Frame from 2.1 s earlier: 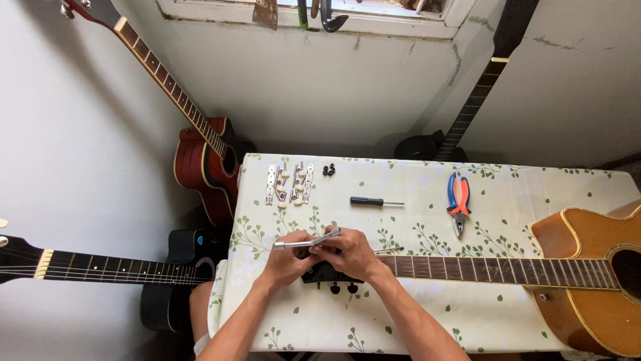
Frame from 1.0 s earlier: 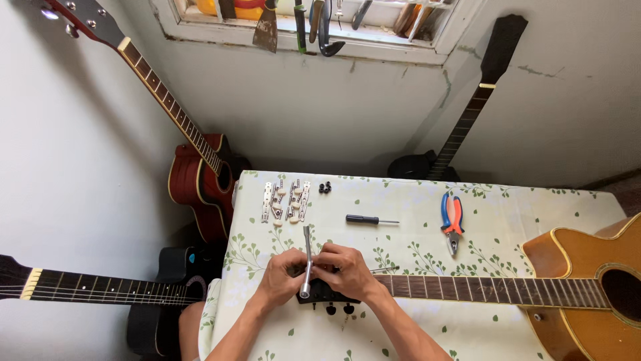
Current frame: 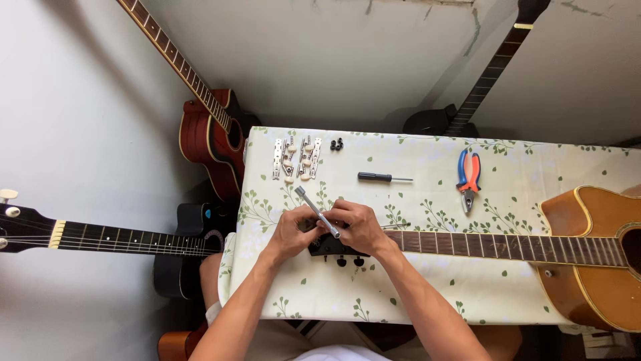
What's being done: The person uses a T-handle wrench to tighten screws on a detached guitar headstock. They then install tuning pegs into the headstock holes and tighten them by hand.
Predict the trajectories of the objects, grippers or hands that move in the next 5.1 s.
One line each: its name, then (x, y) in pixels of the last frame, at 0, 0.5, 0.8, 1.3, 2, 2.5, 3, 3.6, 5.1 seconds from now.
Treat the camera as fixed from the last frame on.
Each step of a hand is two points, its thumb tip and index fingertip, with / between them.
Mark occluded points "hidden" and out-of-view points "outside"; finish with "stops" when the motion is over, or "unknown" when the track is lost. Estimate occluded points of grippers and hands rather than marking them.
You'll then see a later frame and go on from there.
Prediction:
silver three-way socket wrench: (319, 215) (320, 217) (322, 217) (323, 217) (320, 219) (321, 215) (323, 220) (314, 215) (301, 205)
left hand: (330, 227)/(325, 228) (327, 227)/(325, 224) (329, 230)/(323, 226) (330, 229)/(322, 229) (329, 227)/(318, 230) (328, 227)/(322, 226) (330, 228)/(328, 210) (332, 228)/(330, 219) (318, 214)/(318, 211)
right hand: (324, 220)/(325, 222) (320, 221)/(324, 223) (323, 221)/(326, 223) (323, 221)/(325, 222) (321, 221)/(325, 223) (321, 219)/(327, 222) (323, 225)/(324, 227) (347, 220)/(338, 216) (327, 224)/(324, 213)

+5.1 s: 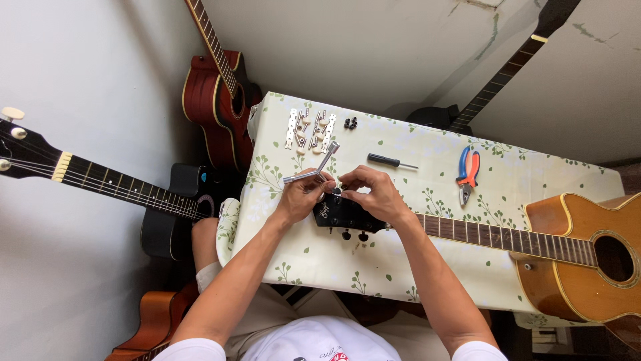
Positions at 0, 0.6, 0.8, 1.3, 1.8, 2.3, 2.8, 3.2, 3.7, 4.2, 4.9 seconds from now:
silver three-way socket wrench: (317, 173) (317, 172) (317, 172) (317, 171) (318, 172) (326, 173) (336, 179) (416, 159) (440, 199) (433, 200) (433, 200)
honey-brown acoustic guitar: (533, 244) (533, 244) (533, 244) (533, 244) (533, 244) (533, 244) (533, 244) (533, 244) (533, 244) (533, 244) (552, 259)
small black tuner bushing: (338, 190) (352, 188) (356, 179) (368, 135) (361, 123) stops
left hand: (333, 184)/(332, 182) (334, 185)/(333, 182) (334, 184)/(333, 181) (334, 185)/(333, 182) (334, 185)/(333, 183) (337, 186)/(333, 190) (338, 191)/(338, 191) (349, 199)/(345, 194) (348, 202)/(347, 200) (328, 187)/(325, 188) (336, 185)/(328, 207)
right hand: (342, 194)/(341, 184) (348, 189)/(347, 186) (354, 180)/(355, 173) (368, 139)/(368, 131) (361, 127)/(361, 119) (340, 174)/(336, 161) (334, 185)/(330, 175) (408, 165)/(412, 156) (435, 199)/(427, 196) (435, 225)/(435, 222) (460, 264)/(474, 260)

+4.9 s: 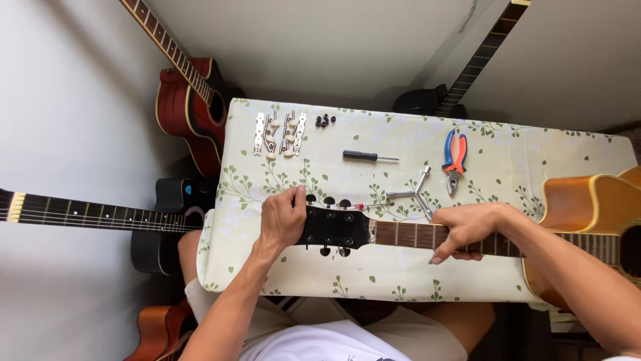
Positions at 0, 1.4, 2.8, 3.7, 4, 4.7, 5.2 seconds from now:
honey-brown acoustic guitar: (546, 246) (533, 238) (523, 239) stops
thin clear screwdriver with red cap: (372, 206) (372, 206) (372, 206) (372, 206) (368, 205) (360, 196) (314, 202)
left hand: (302, 190)/(297, 214) (280, 230)/(291, 220) (302, 215)/(293, 200) (305, 218)/(304, 201) (304, 218)/(303, 202) (302, 220)/(300, 205) (303, 226)/(311, 213)
right hand: (437, 263)/(451, 258) (421, 234)/(423, 223) (408, 244)/(412, 222) (394, 222)/(399, 219) (384, 210)/(383, 206) (359, 193)/(364, 175) (314, 205)/(316, 188)

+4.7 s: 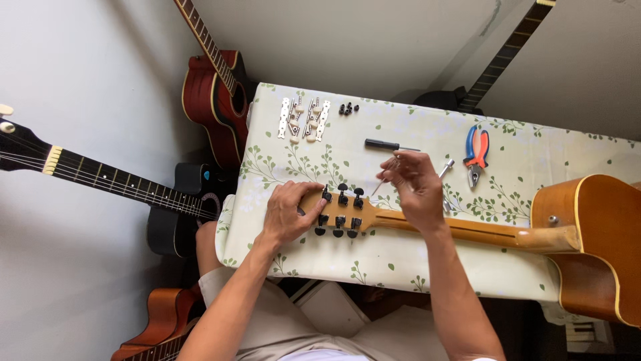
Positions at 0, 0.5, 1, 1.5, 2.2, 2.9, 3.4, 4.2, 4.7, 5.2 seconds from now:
thin clear screwdriver with red cap: (386, 176) (340, 179) (340, 188) stops
left hand: (324, 201)/(323, 187) (326, 206)/(334, 194) stops
right hand: (386, 173)/(392, 155) (340, 182)/(344, 163) (345, 188)/(349, 175) (338, 193)/(345, 177) (333, 192)/(331, 181) (339, 185)/(335, 179) (339, 188)/(337, 182) stops

